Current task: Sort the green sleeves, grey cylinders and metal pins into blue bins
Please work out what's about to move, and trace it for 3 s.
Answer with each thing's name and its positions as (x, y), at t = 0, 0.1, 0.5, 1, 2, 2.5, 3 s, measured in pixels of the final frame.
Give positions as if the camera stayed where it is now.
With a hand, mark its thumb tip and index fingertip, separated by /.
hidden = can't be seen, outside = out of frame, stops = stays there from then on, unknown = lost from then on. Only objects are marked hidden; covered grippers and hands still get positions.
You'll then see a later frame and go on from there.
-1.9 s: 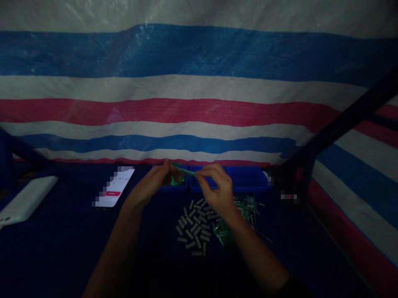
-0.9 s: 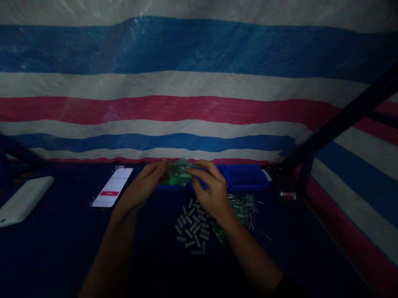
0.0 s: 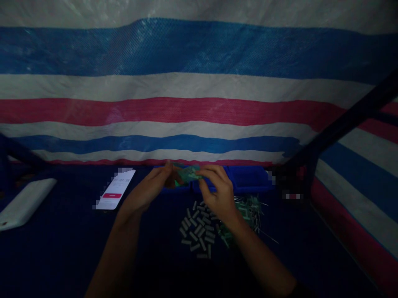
green plastic sleeve: (187, 172) (188, 172) (198, 174) (196, 174) (166, 174) (172, 176) hidden
left hand: (176, 164)/(183, 176) (179, 165)/(184, 174) (186, 178)/(191, 177) (189, 181)/(190, 162) (163, 172)/(166, 170) (167, 173)/(166, 174) (170, 175)/(166, 178)
right hand: (202, 179)/(194, 176) (202, 181)/(192, 176) (205, 167)/(196, 174) (203, 175)/(204, 173) (203, 175)/(202, 164) (211, 177)/(208, 169) (246, 215)/(244, 205)

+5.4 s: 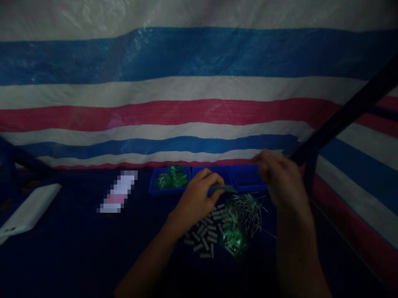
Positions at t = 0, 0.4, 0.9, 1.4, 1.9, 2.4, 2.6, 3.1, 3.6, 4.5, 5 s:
green plastic sleeve: (224, 189) (199, 170) (192, 163) (193, 166) (204, 171) (220, 162) (214, 180) (208, 176) (196, 173) (182, 178) hidden
left hand: (218, 189)/(223, 188) (188, 178)/(201, 179) (180, 155)/(190, 173) (188, 167)/(192, 171) (204, 180)/(209, 182) (206, 171)/(210, 176) (206, 171)/(208, 174) (195, 170)/(200, 172) (190, 172)/(191, 170) (182, 178)/(180, 183) unknown

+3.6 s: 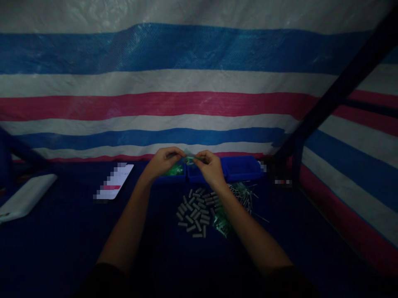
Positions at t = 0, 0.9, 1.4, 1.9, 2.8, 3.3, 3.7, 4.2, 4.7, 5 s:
green plastic sleeve: (189, 157) (177, 167) hidden hidden hidden hidden hidden hidden hidden hidden
green plastic sleeve: hidden hidden (242, 188) (214, 170) (180, 144) (174, 150) (169, 157) (175, 162) hidden hidden
left hand: (184, 158)/(185, 157) (178, 167)/(176, 173) unknown
right hand: (194, 159)/(195, 157) (234, 171)/(232, 173) (241, 189)/(242, 183) (215, 172)/(215, 171) (194, 139)/(189, 148) (179, 158)/(181, 156) (212, 137)/(213, 139) (211, 141)/(209, 141) (229, 199)/(226, 185) (223, 203)/(218, 186)

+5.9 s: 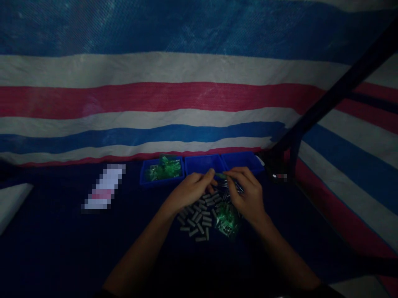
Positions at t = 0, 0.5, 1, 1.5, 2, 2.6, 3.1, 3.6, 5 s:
green plastic sleeve: (221, 177) (186, 162) (191, 148) (182, 150) (191, 148) (185, 158) (183, 157) (170, 165) hidden
left hand: (212, 173)/(214, 189) (182, 162)/(189, 161) (182, 158)/(186, 162) (179, 156)/(180, 157) (182, 160)/(188, 158) (180, 162)/(186, 163) (185, 166)/(188, 145) (172, 171)/(175, 169) (155, 178)/(155, 177)
right hand: (228, 180)/(221, 177) (202, 158)/(197, 166) (199, 155)/(199, 151) (195, 165)/(186, 160) (199, 158)/(199, 161) (198, 155)/(189, 170) (194, 164)/(192, 168) (204, 156)/(201, 156) (222, 195)/(216, 190)

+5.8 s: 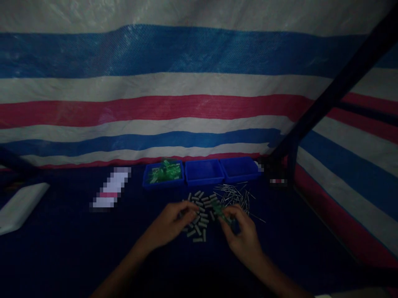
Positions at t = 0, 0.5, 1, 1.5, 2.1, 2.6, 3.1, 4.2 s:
green plastic sleeve: (221, 212) (195, 206) (199, 201) (167, 176) (170, 169) (170, 169) hidden hidden
pale green plastic sleeve: (227, 215) (227, 215) (227, 215) (227, 215) (227, 215) (227, 215) (224, 211) (223, 192)
left hand: (195, 211)/(200, 212) (190, 211)/(196, 210) (189, 210)/(190, 196) (167, 181)/(167, 180) (167, 172)/(168, 173) (170, 177)/(169, 181) (174, 175)/(176, 171) (174, 176)/(175, 176)
right hand: (223, 218)/(221, 216) (197, 218)/(195, 217) (204, 209)/(205, 217) (200, 217)/(196, 205) (232, 189)/(229, 185) (223, 215)/(217, 203) (225, 208)/(218, 201) (228, 195)/(230, 198)

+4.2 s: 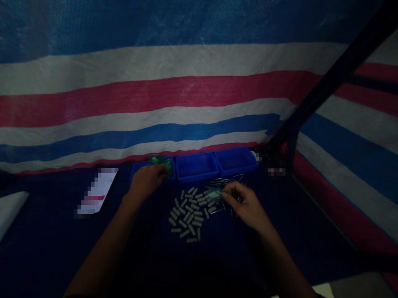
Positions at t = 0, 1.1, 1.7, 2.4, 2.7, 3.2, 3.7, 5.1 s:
pale green plastic sleeve: (215, 195) (195, 201) (193, 198) (188, 202) (182, 198) (129, 169) (142, 173) (145, 174)
left hand: (164, 174)/(167, 174) (186, 209)/(197, 209) (187, 199)/(187, 197) (179, 197)/(186, 208) (180, 200)/(178, 200) (125, 172)/(127, 164) (135, 177)/(137, 172) (198, 198)/(205, 191)
right hand: (223, 193)/(224, 196) (199, 200)/(193, 201) (204, 208)/(191, 201) (199, 208)/(191, 203) (196, 213)/(187, 207) (194, 212)/(187, 209) (196, 208)/(189, 205) (230, 184)/(232, 179)

